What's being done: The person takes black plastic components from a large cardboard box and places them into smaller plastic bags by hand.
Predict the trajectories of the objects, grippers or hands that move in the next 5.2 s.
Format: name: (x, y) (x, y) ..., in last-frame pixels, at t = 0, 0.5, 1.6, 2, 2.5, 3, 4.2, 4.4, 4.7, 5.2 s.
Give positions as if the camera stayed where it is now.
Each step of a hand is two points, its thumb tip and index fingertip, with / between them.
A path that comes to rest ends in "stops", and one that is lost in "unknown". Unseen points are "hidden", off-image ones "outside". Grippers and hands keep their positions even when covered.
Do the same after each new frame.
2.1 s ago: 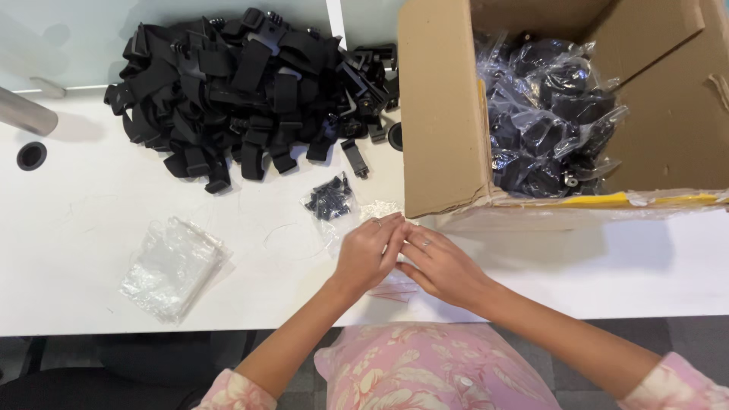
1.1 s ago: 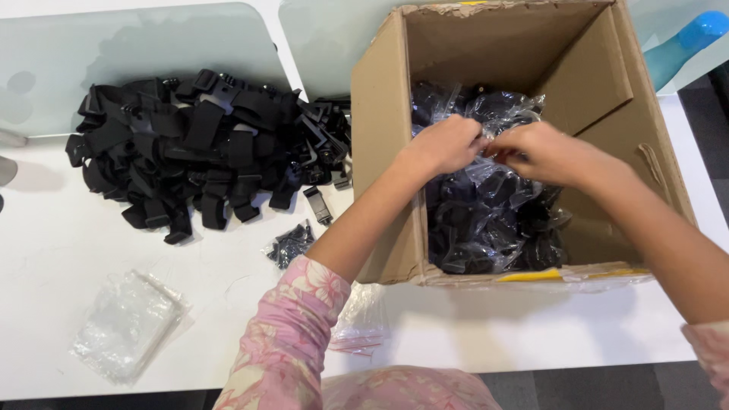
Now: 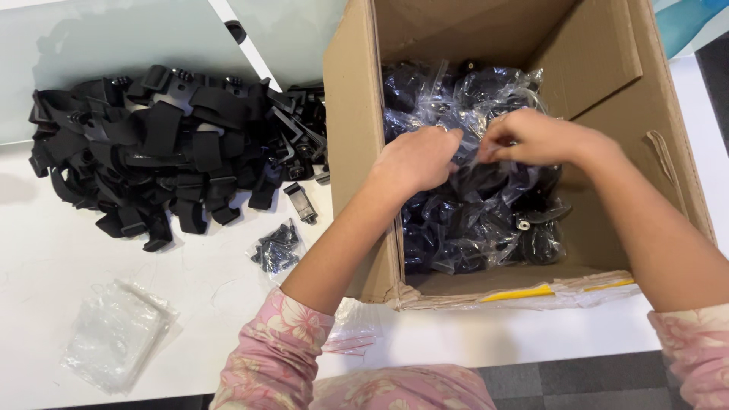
clear plastic zip bag: (484, 171) (486, 199) outside outside (39, 392) (8, 402) outside outside outside (42, 385)
black elastic head strap with mount: (484, 179) (479, 178) (213, 282) (202, 326) (200, 318) (194, 317) (183, 310) (192, 315) (186, 313) (203, 308)
left hand: (456, 169)/(451, 144) (486, 144)/(466, 142) (183, 246)/(178, 240) (190, 299)/(196, 296) (196, 312)/(197, 314) (184, 306)/(190, 301) (190, 308)/(196, 302) (171, 313)/(175, 306) (171, 313)/(175, 307) (164, 307)/(163, 292)
right hand: (490, 160)/(482, 157) (528, 138)/(521, 117) (237, 283)/(241, 269) (212, 315)/(214, 302) (214, 314)/(215, 308) (203, 312)/(205, 297) (185, 312)/(196, 305) (208, 295)/(215, 292) (199, 298)/(196, 296) (227, 302)/(223, 292)

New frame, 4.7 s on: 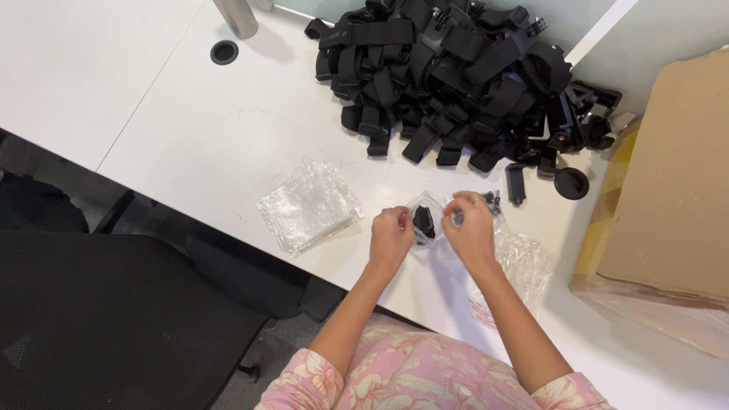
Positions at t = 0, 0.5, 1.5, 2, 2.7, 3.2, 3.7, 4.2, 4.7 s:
clear plastic zip bag: (425, 222) (421, 220) (399, 225) (409, 226) (435, 248) stops
black elastic head strap with mount: (424, 223) (418, 226) (425, 220) (473, 193) (460, 198) (463, 195) (456, 200) (446, 211) (459, 200)
left hand: (406, 216)/(407, 213) (406, 208)/(405, 195) (374, 213)/(378, 219) (372, 202)/(367, 208) (471, 194)/(448, 168) (452, 211)/(448, 171) (454, 197)/(440, 168) (452, 189)/(434, 158) (409, 185)/(417, 165)
right hand: (447, 217)/(449, 214) (428, 232)/(427, 222) (445, 234)/(447, 215) (516, 201)/(498, 199) (488, 206)/(485, 203) (493, 200)/(488, 201) (480, 205)/(495, 215) (471, 210)/(487, 217) (517, 186)/(529, 198)

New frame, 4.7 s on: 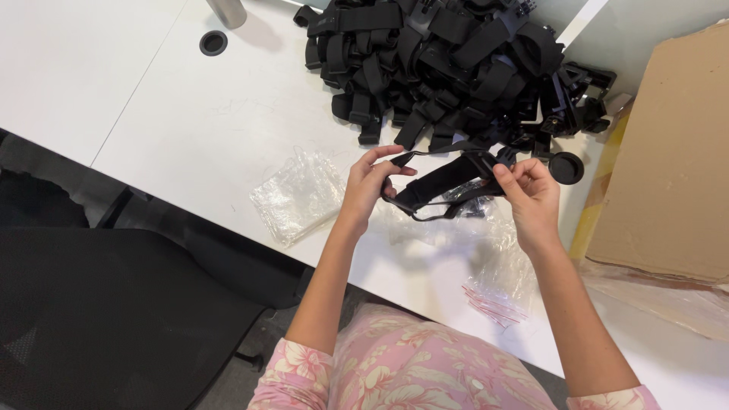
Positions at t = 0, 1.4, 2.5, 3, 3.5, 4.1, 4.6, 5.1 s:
black elastic head strap with mount: (444, 182) (429, 184) (419, 174) (419, 180) (412, 184) stops
left hand: (393, 168)/(401, 149) (428, 182)/(433, 188) (392, 167)/(409, 163) (424, 182)/(421, 170) (399, 170)/(407, 171) (400, 169)/(408, 175) (403, 171)/(406, 182) (402, 172)/(418, 175)
right hand: (502, 166)/(514, 177) (466, 196)/(489, 148) (473, 187)/(457, 162) (464, 195)/(445, 163) (469, 179)/(469, 154) (462, 192)/(456, 178) (456, 191)/(452, 158) (463, 184)/(453, 160)

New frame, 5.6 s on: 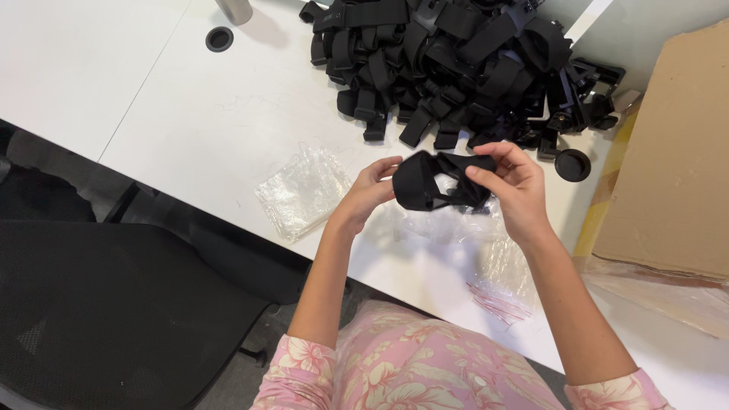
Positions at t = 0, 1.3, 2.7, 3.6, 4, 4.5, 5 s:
clear plastic zip bag: (421, 224) (421, 224) (421, 224) (421, 224) (421, 224) (415, 221) (408, 191)
black elastic head strap with mount: (435, 182) (458, 163) (379, 64) (390, 47) (390, 47) hidden hidden
left hand: (412, 177)/(402, 160) (461, 121)/(464, 142) (354, 50)/(328, 39) (390, 12)/outside (392, 15)/outside (386, 191)/(375, 189) (367, 176)/(359, 172)
right hand: (471, 171)/(478, 152) (507, 140)/(481, 143) (383, 44)/(397, 25) (414, 29)/(415, 14) (427, 64)/(430, 47) (433, 191)/(446, 190) (438, 187)/(431, 187)

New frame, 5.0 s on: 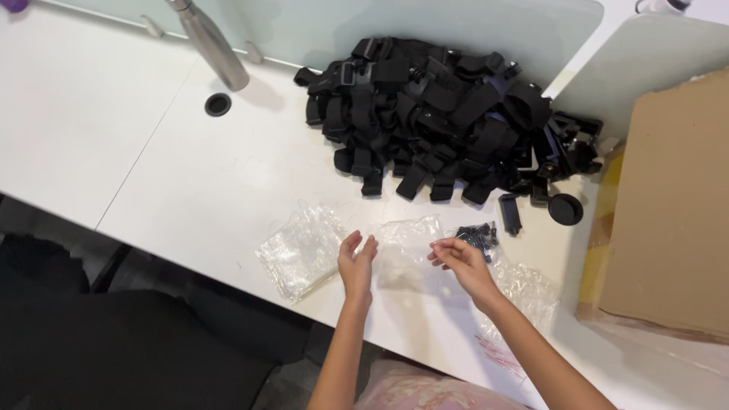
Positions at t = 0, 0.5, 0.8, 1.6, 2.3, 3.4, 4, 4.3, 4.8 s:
clear plastic zip bag: (407, 245) (416, 231) (432, 211) (450, 204) (438, 219) (454, 210) (400, 239) (381, 241) (358, 243)
left hand: (370, 239)/(361, 233) (333, 219)/(345, 220) (374, 225)/(385, 228) (397, 233)/(391, 220) (405, 202)/(408, 203) (387, 228)/(387, 222) (348, 230)/(361, 234) (321, 232)/(333, 231) (294, 233)/(303, 230)
right hand: (439, 250)/(432, 250) (459, 235)/(451, 231) (474, 221)/(467, 217) (488, 206)/(471, 200) (476, 195)/(462, 188) (494, 192)/(487, 181) (419, 218)/(423, 200) (404, 217)/(404, 197) (379, 224)/(373, 206)

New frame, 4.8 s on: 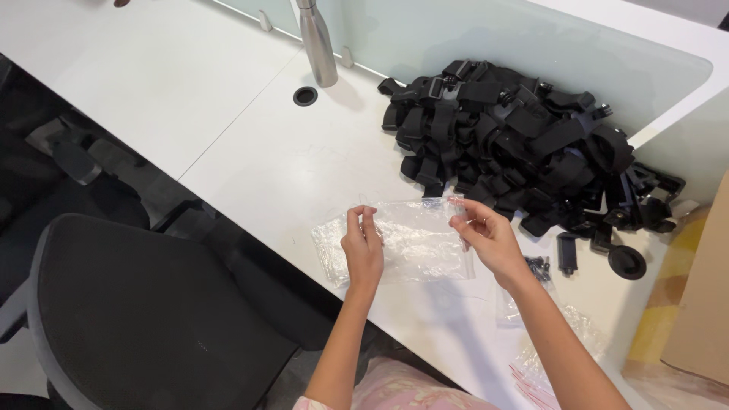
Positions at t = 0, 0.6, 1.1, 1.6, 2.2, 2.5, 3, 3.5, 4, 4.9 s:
clear plastic zip bag: (419, 239) (375, 230) (356, 223) (365, 220) (358, 236) stops
left hand: (369, 213)/(376, 213) (335, 233)/(341, 231) (334, 215)/(319, 208) (366, 216)/(358, 199) (357, 218)/(342, 200) (356, 220)/(341, 200) (421, 218)/(409, 179) (563, 208)/(566, 154) outside outside
right hand: (453, 221)/(449, 204) (404, 253)/(404, 204) (375, 230)/(372, 190) (376, 199)/(374, 183) (368, 210)/(365, 193) (365, 214)/(365, 191) (410, 216)/(408, 183) (633, 253)/(645, 214) outside outside

